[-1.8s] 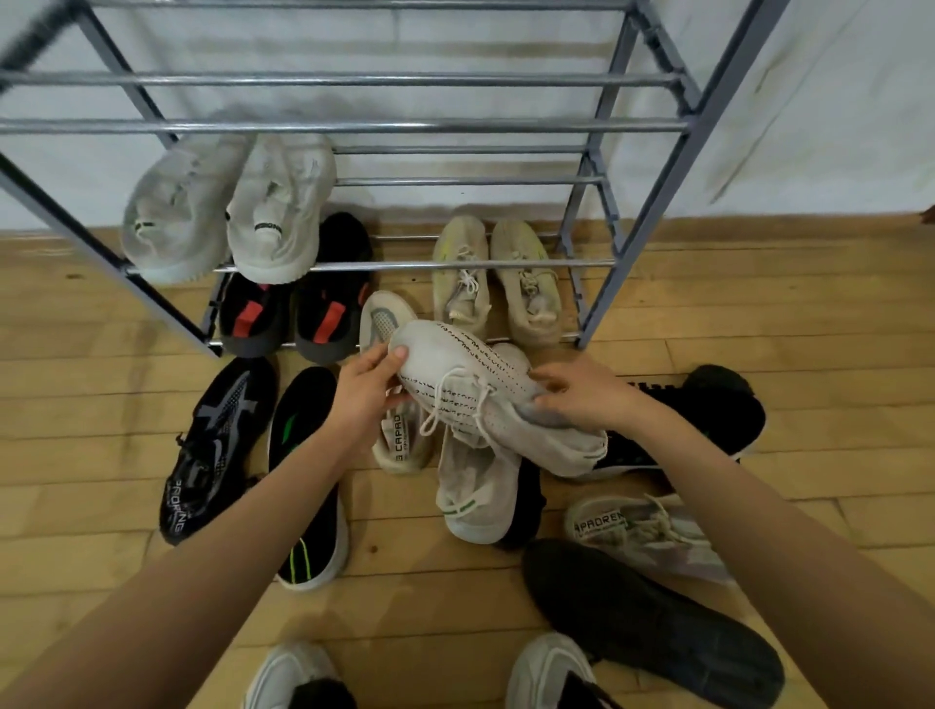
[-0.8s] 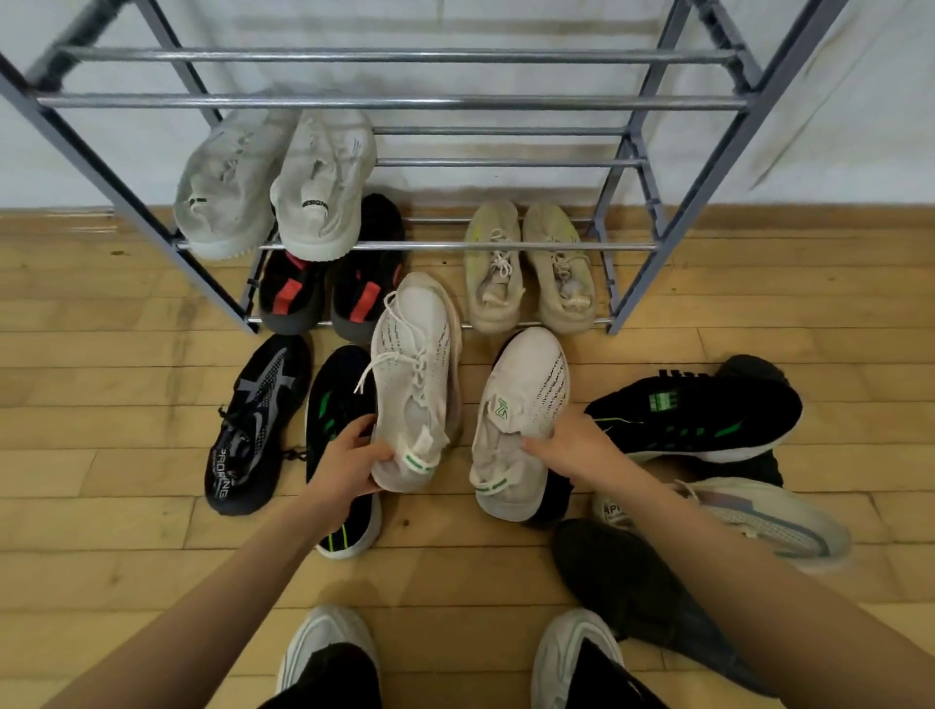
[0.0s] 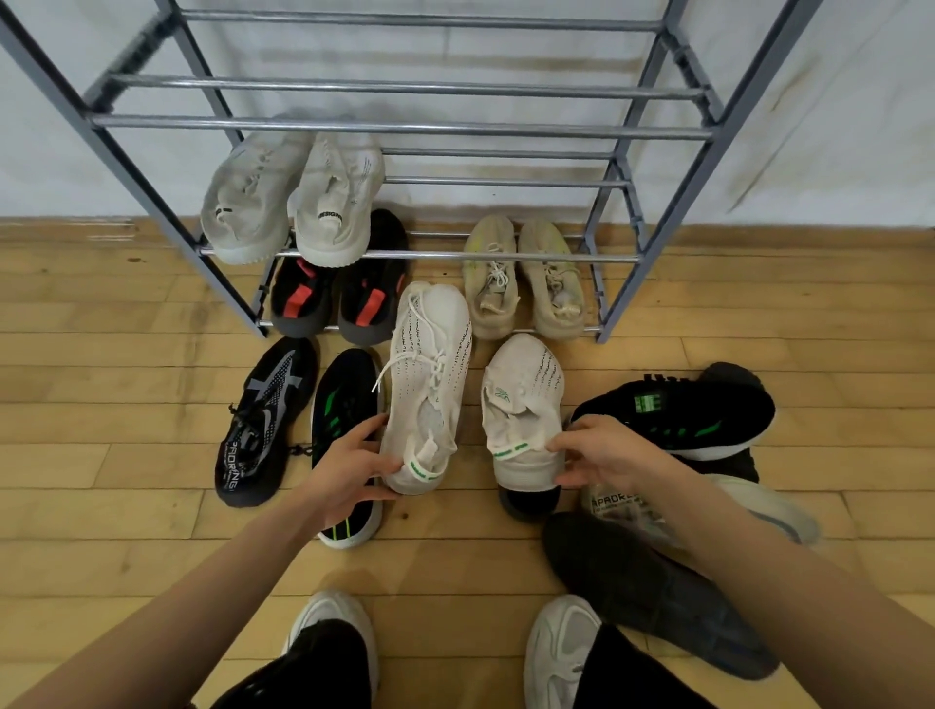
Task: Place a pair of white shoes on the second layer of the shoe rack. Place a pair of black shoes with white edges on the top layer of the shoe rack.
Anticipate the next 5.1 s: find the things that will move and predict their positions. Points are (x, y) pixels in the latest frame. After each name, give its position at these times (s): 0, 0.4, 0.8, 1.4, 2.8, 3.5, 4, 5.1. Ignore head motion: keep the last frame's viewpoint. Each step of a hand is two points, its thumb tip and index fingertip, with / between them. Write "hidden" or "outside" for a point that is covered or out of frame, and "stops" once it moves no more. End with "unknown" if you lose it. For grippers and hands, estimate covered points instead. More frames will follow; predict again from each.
white knit sneaker with green heel stripe: (427, 383) (447, 323) (468, 198) (487, 199) stops
white knit sneaker with green heel stripe: (523, 412) (549, 329) (570, 209) (564, 200) stops
black sneaker with gray-white pattern: (732, 376) (732, 376) (732, 376) (732, 376) (732, 376) (732, 376) (726, 412) (695, 396)
black sneaker with green stripes and white sole: (676, 417) (676, 417) (676, 417) (676, 417) (676, 417) (660, 398) (606, 388) (606, 397)
left hand: (405, 466)/(394, 417) (414, 421)/(411, 366) (446, 266)/(440, 247) (466, 241)/(472, 235) (598, 428)/(589, 392) (588, 386)/(588, 385) (552, 421)/(534, 390) (563, 431)/(547, 407)
right hand: (541, 449)/(551, 437) (580, 404)/(587, 379) (598, 255)/(590, 253) (601, 229)/(595, 234) (682, 427)/(709, 389) (689, 389)/(702, 366) (692, 440)/(744, 411) (707, 403)/(728, 396)

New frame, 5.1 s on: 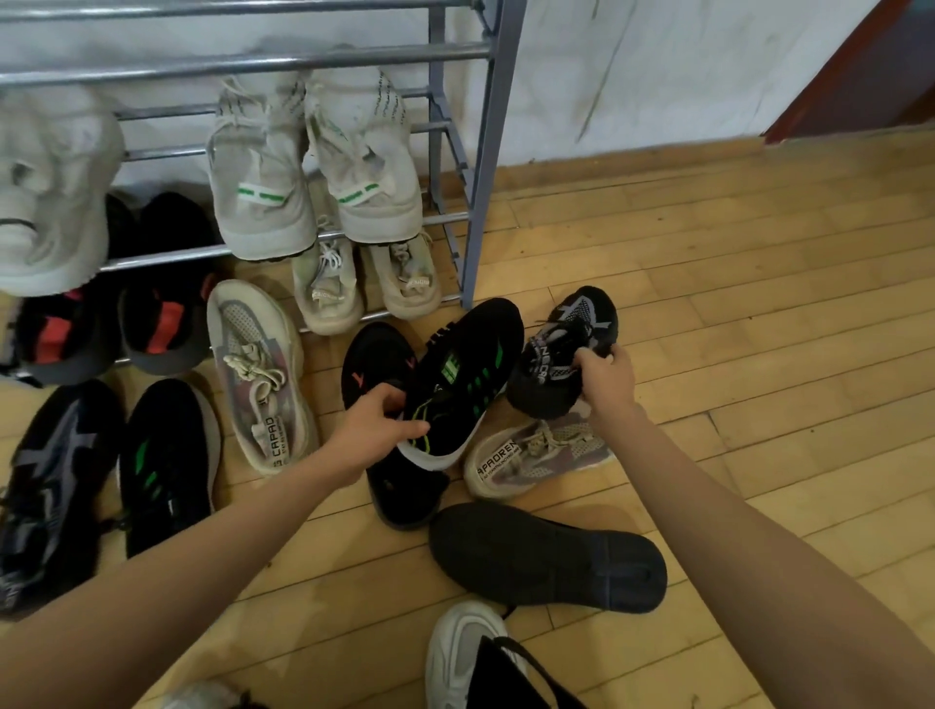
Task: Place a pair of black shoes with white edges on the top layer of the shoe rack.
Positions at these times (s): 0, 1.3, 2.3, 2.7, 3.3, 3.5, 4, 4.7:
black sneaker with gray-white pattern: (58, 490) (58, 490) (113, 478) (105, 481) (90, 342) (39, 235) outside outside
black sneaker with gray-white pattern: (564, 351) (277, 439) (193, 464) (181, 461) (23, 344) outside outside outside
left hand: (429, 425)/(411, 398) (184, 469)/(193, 448) (87, 567)/(76, 558) (63, 585)/(62, 560) outside outside outside outside
right hand: (573, 359)/(595, 345) (303, 455)/(314, 384) (255, 515)/(250, 424) (262, 503)/(226, 415) (220, 424)/(141, 329) (156, 355)/(45, 222) outside outside

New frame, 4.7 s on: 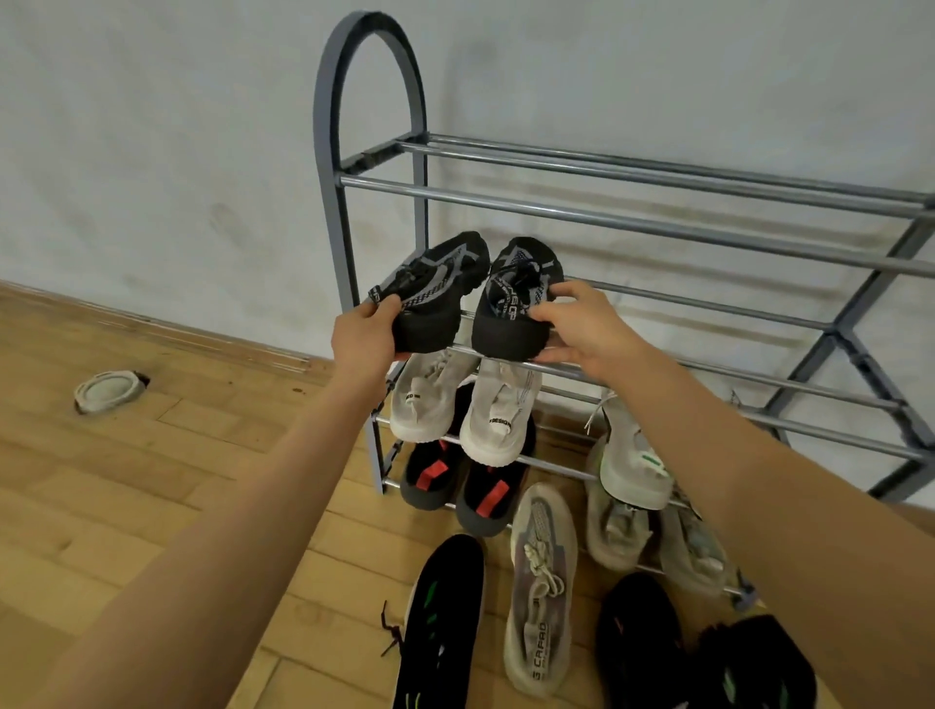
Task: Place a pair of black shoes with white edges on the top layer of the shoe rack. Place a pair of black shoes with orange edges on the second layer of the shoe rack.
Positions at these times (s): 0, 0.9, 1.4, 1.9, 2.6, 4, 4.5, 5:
black sneaker with orange marks: (638, 643) (638, 643) (638, 643) (638, 643) (638, 643) (638, 697) (648, 694) (643, 662)
left hand: (395, 298)/(402, 301) (494, 468)/(458, 413) outside outside outside outside outside (604, 678)/(598, 656)
right hand: (525, 316)/(539, 292) (576, 406)/(581, 363) outside outside outside outside outside outside

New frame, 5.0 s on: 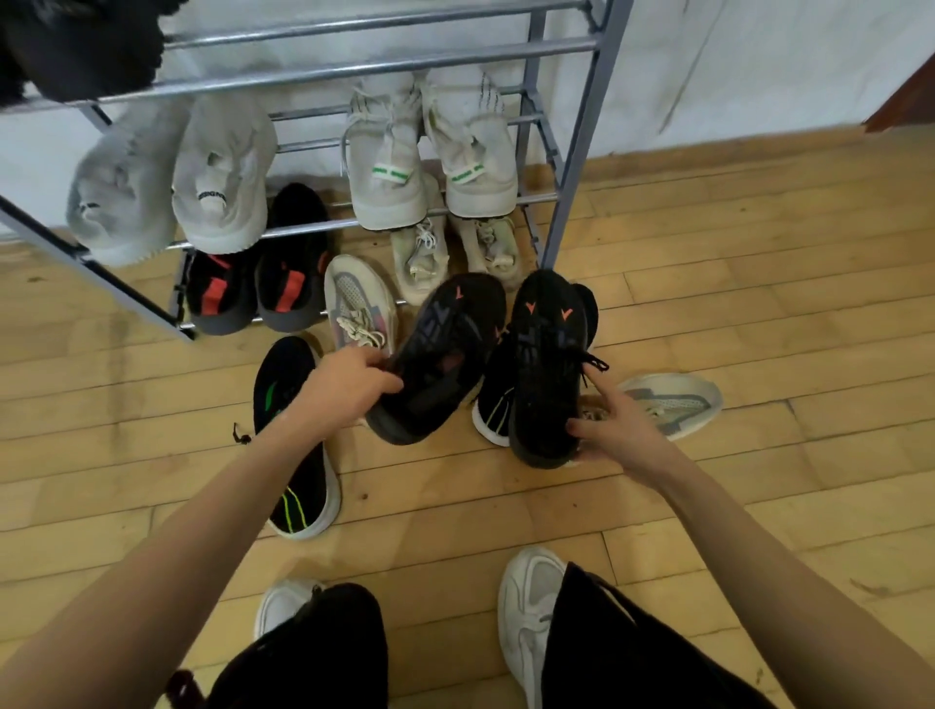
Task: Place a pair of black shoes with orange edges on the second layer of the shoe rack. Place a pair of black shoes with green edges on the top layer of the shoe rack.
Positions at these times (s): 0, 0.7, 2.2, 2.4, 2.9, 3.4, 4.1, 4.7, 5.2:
black sneaker with orange marks: (438, 357) (414, 344) outside outside (351, 28) stops
black sneaker with orange marks: (549, 367) (559, 304) outside outside outside stops
black sneaker with green stripes and white sole: (294, 446) (294, 446) (294, 446) (294, 446) (294, 446) (294, 446) (278, 438) (403, 369) (449, 371)
black sneaker with green stripes and white sole: (497, 395) (497, 395) (497, 395) (497, 395) (497, 395) (497, 395) (497, 395) (521, 358) (532, 351)
left hand: (398, 381)/(398, 369) (341, 402)/(355, 366) (324, 33)/(329, 33) (319, 31)/(328, 34) (330, 192)/(326, 142) (276, 454)/(250, 428) (276, 494)/(274, 467) (393, 419)/(387, 393) (437, 410)/(433, 391)
right hand: (560, 427)/(573, 357) (568, 395)/(599, 324) outside outside (441, 135)/(437, 99) (339, 391)/(336, 373) (313, 454)/(311, 415) (500, 384)/(526, 351) (525, 380)/(540, 375)

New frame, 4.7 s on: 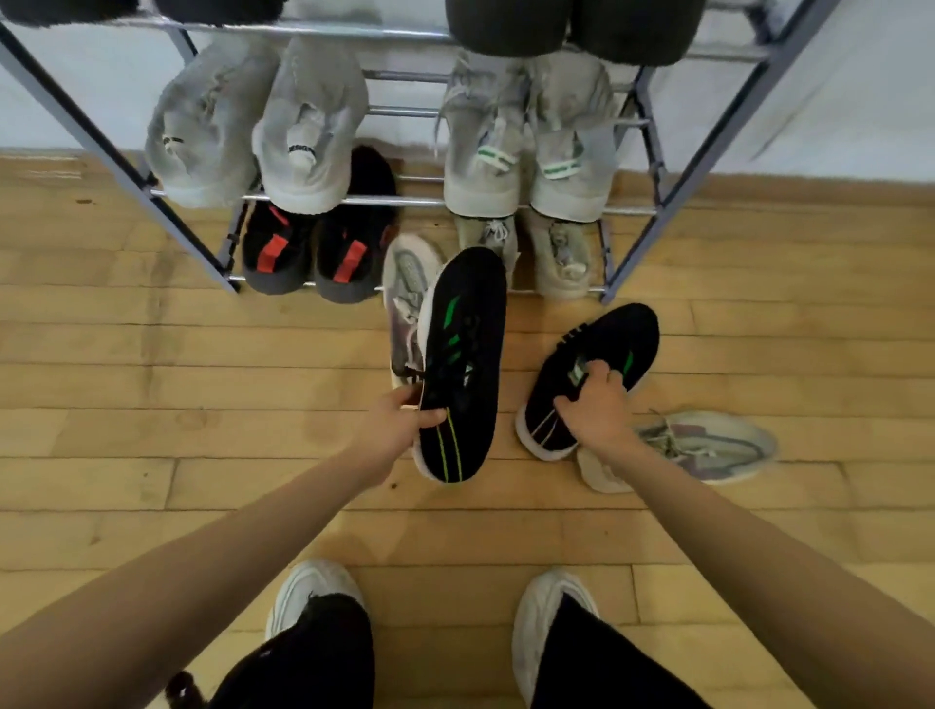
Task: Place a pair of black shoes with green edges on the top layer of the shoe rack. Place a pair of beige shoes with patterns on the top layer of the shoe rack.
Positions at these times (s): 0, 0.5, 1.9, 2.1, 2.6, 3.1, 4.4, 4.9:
black sneaker with green stripes and white sole: (460, 365) (501, 374) (664, 41) outside hidden outside outside outside
black sneaker with green stripes and white sole: (589, 377) (595, 372) outside hidden hidden outside outside outside
left hand: (441, 416)/(436, 386) (482, 412)/(478, 391) (464, 249)/(523, 57) outside outside outside outside (433, 336)/(438, 317)
right hand: (552, 397)/(582, 366) (577, 396)/(592, 393) (870, 283)/outside unknown

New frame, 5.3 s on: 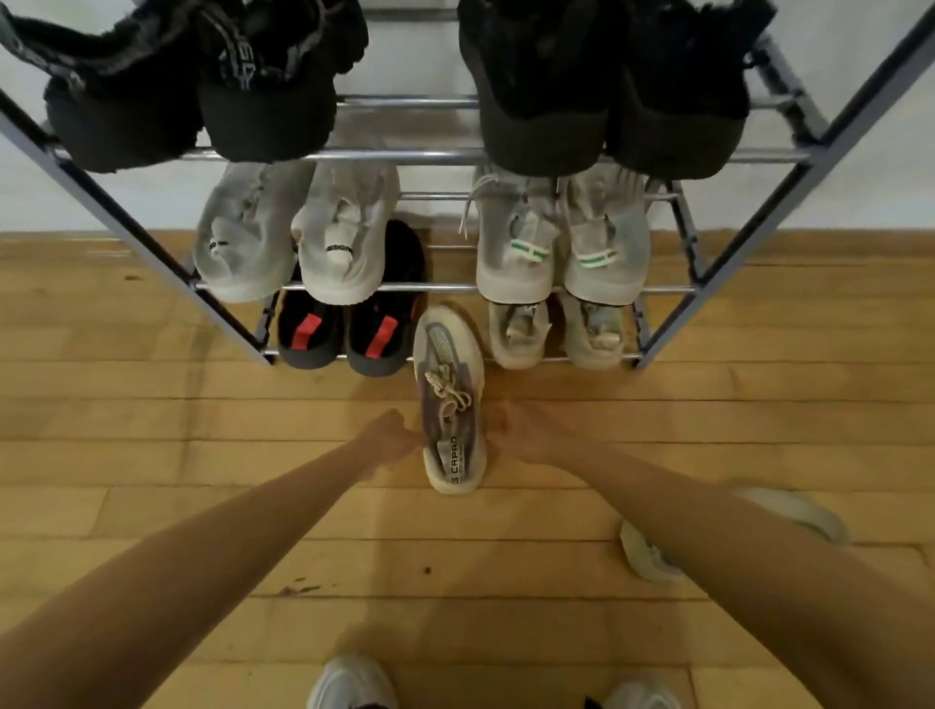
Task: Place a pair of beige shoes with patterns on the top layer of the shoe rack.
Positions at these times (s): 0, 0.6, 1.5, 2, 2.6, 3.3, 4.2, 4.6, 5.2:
beige patterned sneaker: (449, 398) (528, 432) (768, 512) (615, 475) (610, 483) (828, 356) hidden outside outside
beige patterned sneaker: (745, 523) (745, 523) (671, 539) (532, 484) (540, 489) (662, 329) hidden outside outside
left hand: (433, 435)/(400, 416) (504, 481)/(505, 467) (653, 551)/(635, 529) (512, 540)/(488, 535) (535, 552)/(510, 522) (587, 472)/(571, 394) outside outside outside
right hand: (489, 431)/(497, 435) (533, 476)/(543, 473) (786, 554)/(770, 530) (634, 507)/(627, 499) (605, 542)/(619, 496) (799, 499)/(874, 424) unknown

